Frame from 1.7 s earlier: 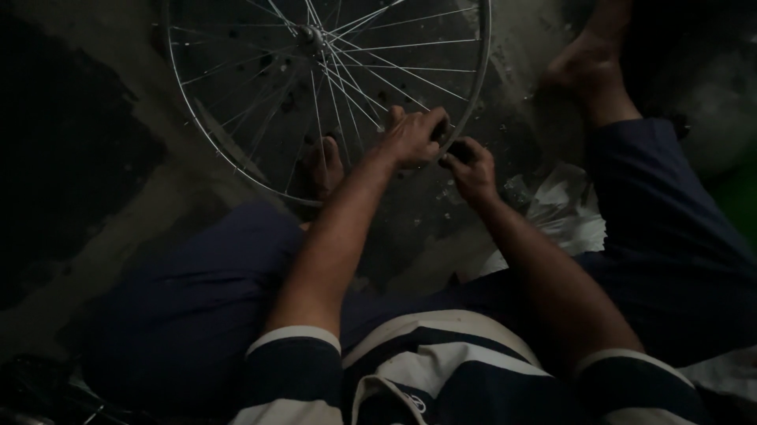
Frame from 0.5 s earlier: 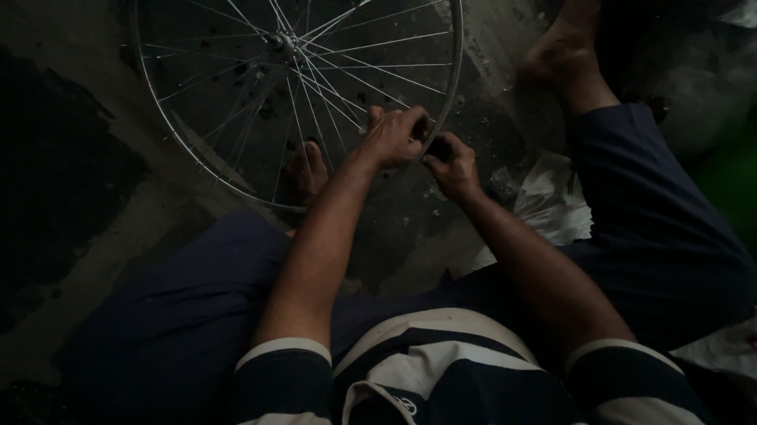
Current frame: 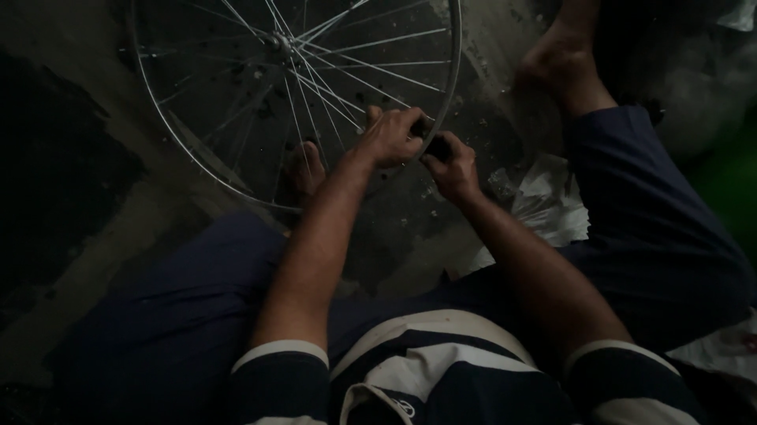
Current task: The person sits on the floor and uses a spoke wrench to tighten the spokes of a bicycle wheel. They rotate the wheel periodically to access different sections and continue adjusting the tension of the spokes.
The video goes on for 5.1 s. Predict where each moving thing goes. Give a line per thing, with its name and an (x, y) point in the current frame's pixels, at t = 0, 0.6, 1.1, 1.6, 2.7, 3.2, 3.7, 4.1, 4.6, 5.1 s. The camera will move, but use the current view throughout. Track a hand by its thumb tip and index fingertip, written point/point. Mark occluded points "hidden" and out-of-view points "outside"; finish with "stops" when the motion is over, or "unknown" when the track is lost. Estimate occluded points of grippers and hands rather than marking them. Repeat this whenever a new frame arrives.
left hand: (417, 140)/(420, 127) (419, 136)/(421, 122) (422, 126)/(425, 111) (438, 129)/(439, 117) (433, 123)/(433, 116) (432, 123)/(432, 113) (426, 123)/(430, 113) (401, 114)/(381, 105) (396, 132)/(388, 130) (405, 128)/(397, 121)
right hand: (423, 154)/(428, 141) (423, 153)/(427, 137) (520, 156)/(519, 147) (496, 137)/(497, 132) (508, 143)/(513, 132) (440, 127)/(440, 120) (435, 125)/(434, 117) (445, 126)/(441, 114) (425, 148)/(430, 133) (416, 148)/(420, 138)

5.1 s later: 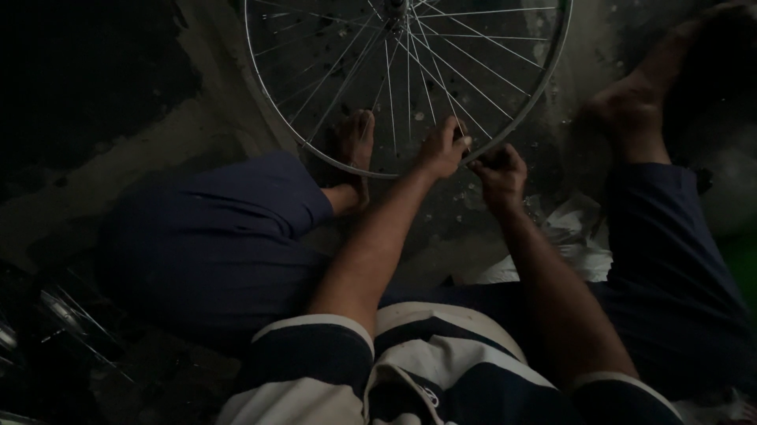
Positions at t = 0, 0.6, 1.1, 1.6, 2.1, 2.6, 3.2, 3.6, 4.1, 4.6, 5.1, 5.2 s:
spoked bicycle wheel: (403, 20) (402, 22) (410, 7) (408, 4) (410, 9) (408, 20) (408, 15) (404, 22) (413, 18) (407, 17) (402, 27) (403, 27)
left hand: (468, 138)/(461, 129) (469, 138)/(463, 132) (471, 142)/(462, 124) (470, 141)/(459, 122) (471, 150)/(462, 130) (477, 151)/(468, 132) (482, 150)/(471, 133) (487, 153)/(474, 135) (475, 142)/(467, 124) (511, 146)/(512, 135) (506, 136)/(505, 127) (505, 136)/(505, 127)
right hand: (476, 161)/(484, 154) (479, 162)/(486, 157) (471, 163)/(474, 156) (478, 164)/(481, 155) (461, 177)/(464, 146) (466, 165)/(473, 140) (551, 192)/(565, 181) (533, 185)/(547, 180) (536, 178)/(557, 170) (517, 146)/(530, 136) (532, 208)/(546, 196) (529, 209)/(544, 198)

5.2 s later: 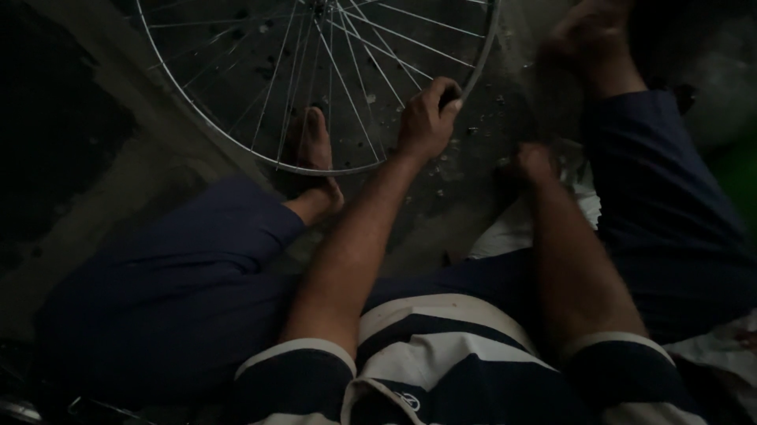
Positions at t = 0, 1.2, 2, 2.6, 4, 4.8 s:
spoked bicycle wheel: (317, 14) (326, 13) (352, 27) (336, 29) (333, 18) (320, 4)
left hand: (458, 100)/(455, 90) (437, 114)/(437, 103) (465, 120)/(466, 113) (415, 108)/(410, 106) (391, 104)/(392, 113) (424, 119)/(417, 115)
right hand: (513, 159)/(525, 143) (507, 122)/(515, 105) (485, 125)/(478, 123) (451, 140)/(449, 131) (413, 151)/(412, 143) (443, 147)/(456, 137)

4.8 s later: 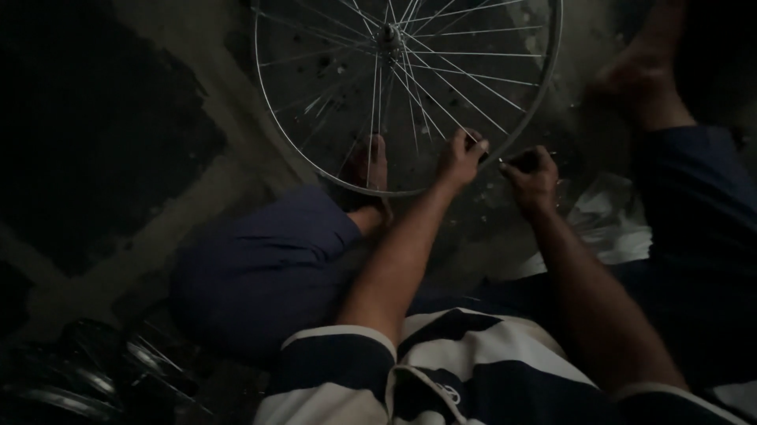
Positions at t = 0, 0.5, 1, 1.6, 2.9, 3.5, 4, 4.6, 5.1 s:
spoked bicycle wheel: (402, 45) (404, 45) (406, 41) (402, 38) (397, 44) (406, 60) (415, 62) (411, 45) (401, 51)
left hand: (487, 142)/(479, 139) (488, 141)/(480, 140) (490, 140)/(482, 139) (484, 141)/(488, 119) (486, 154)/(493, 140) (497, 157)/(499, 143) (499, 160)/(505, 144) (504, 152)/(507, 141) (492, 156)/(501, 139)
right hand: (504, 167)/(517, 158) (505, 158)/(517, 152) (508, 156)/(511, 142) (492, 163)/(493, 154) (490, 168)/(496, 158) (497, 173)/(501, 162) (503, 176)/(509, 163) (506, 171)/(509, 157) (576, 165)/(593, 155)

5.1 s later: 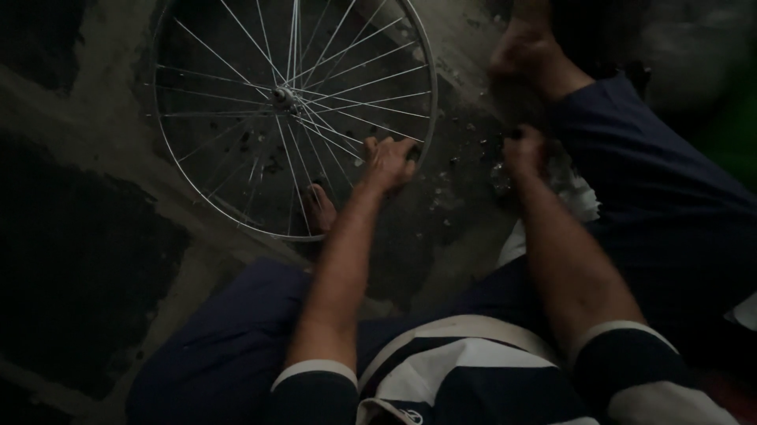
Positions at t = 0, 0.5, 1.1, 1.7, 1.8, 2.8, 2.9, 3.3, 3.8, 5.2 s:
spoked bicycle wheel: (292, 100) (285, 89) (282, 92) (298, 98) (297, 97) (279, 92) (282, 90) (299, 74) (297, 81) (295, 82)
left hand: (412, 162)/(415, 144) (408, 162)/(403, 149) (407, 165)/(403, 153) (424, 152)/(422, 142) (414, 149)/(415, 141) (377, 159)/(360, 158) (377, 160)/(366, 160) (397, 158)/(381, 142) (406, 149)/(396, 142) (407, 145)/(397, 137)
right hand: (501, 136)/(514, 122) (496, 134)/(501, 122) (473, 130)/(479, 125) (433, 148)/(429, 142) (431, 153)/(426, 145) (413, 175)/(411, 166) (415, 171)/(409, 168) (418, 173)/(414, 165) (417, 166)/(421, 158) (422, 164)/(419, 152)

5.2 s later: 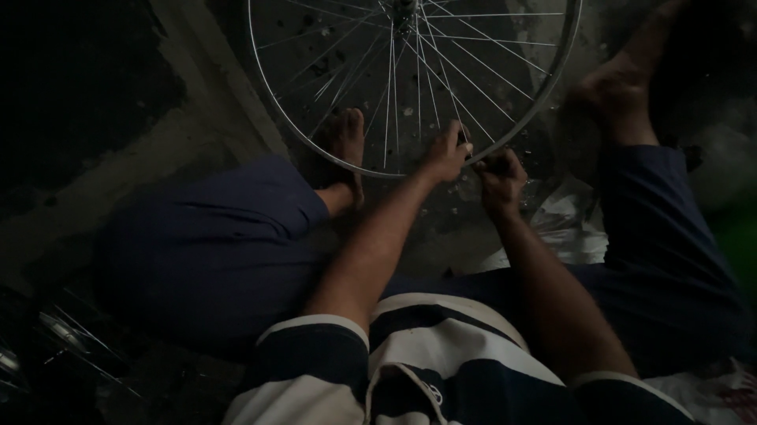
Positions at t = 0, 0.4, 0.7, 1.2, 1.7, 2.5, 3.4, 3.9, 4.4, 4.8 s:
spoked bicycle wheel: (408, 18) (410, 18) (410, 18) (409, 19) (415, 27) (412, 21) (490, 28) outside outside outside
left hand: (469, 144)/(462, 131) (470, 146)/(464, 135) (470, 145)/(465, 136) (469, 141)/(465, 133) (471, 165)/(486, 146) (476, 162)/(484, 149) (479, 143)/(472, 130) outside outside outside
right hand: (483, 171)/(490, 158) (481, 169)/(491, 164) (480, 166)/(490, 162) (479, 166)/(481, 161) (476, 174)/(479, 170) (474, 176)/(477, 170) (534, 186)/(554, 155) outside (545, 233)/(557, 220) (554, 211)/(570, 195)

